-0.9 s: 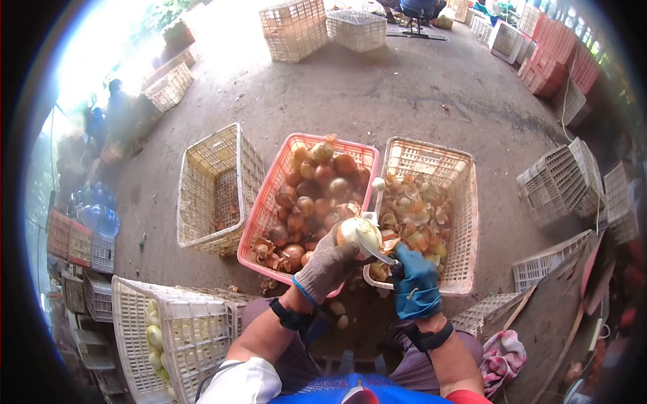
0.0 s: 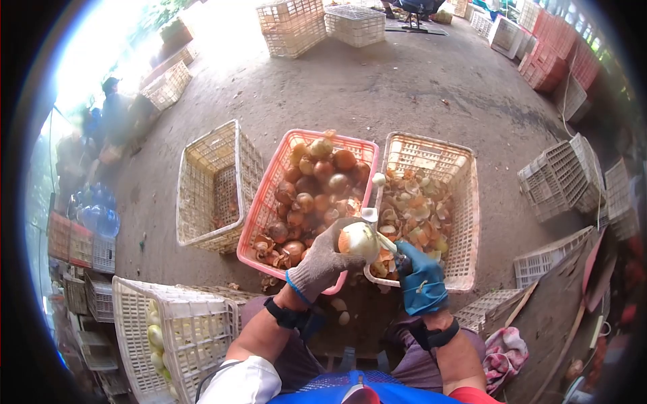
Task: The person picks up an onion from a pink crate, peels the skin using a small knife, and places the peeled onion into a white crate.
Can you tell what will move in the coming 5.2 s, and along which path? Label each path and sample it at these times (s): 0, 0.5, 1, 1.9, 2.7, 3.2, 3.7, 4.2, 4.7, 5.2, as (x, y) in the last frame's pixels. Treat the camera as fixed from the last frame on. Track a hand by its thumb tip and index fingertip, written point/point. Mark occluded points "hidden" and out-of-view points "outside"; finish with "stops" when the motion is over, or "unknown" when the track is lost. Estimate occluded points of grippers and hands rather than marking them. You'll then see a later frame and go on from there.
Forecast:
onion: (358, 241) (360, 246) (359, 244) (363, 244) (372, 254) (371, 252) (369, 248) (373, 253) (375, 249) (363, 240)
small knife: (391, 250) (382, 255) (401, 233) (404, 231) (399, 235) (413, 225) (390, 236) (395, 242) (422, 226) (405, 228)
left hand: (367, 261)/(364, 223) (366, 266)/(365, 229) (366, 263)/(361, 229) (365, 246)/(364, 228) (381, 268)/(377, 239) (376, 261)/(371, 237) (379, 255)/(373, 235) (382, 267)/(377, 239) (370, 253)/(378, 235) (376, 254)/(363, 223)
right hand: (402, 256)/(401, 241) (396, 259)/(397, 242) (383, 260)/(382, 249) (393, 250)/(408, 229) (394, 255)/(394, 244) (406, 246)/(405, 238) (384, 258)/(388, 235) (395, 256)/(395, 241) (407, 244)/(407, 237) (411, 249)/(415, 224)

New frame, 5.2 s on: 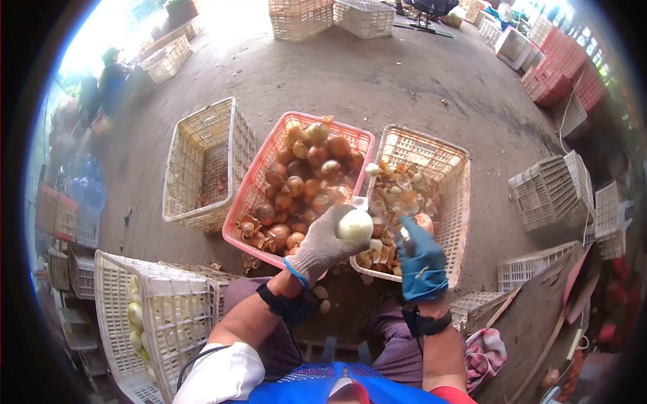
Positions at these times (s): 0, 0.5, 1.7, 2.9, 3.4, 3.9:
onion: (355, 227) (345, 235) (354, 242) stops
small knife: (398, 219) (393, 230) (384, 245) (364, 251) (368, 249) (377, 249)
left hand: (367, 242)/(357, 209) (356, 251)/(346, 219) (343, 243)/(363, 215) (366, 262)/(362, 220) (349, 244)/(366, 220) (343, 236)/(371, 220)
right hand: (403, 241)/(409, 215) (395, 242)/(397, 226) (394, 246)/(394, 224) (385, 256)/(381, 235) (381, 253)/(380, 233) (386, 249)/(387, 233)

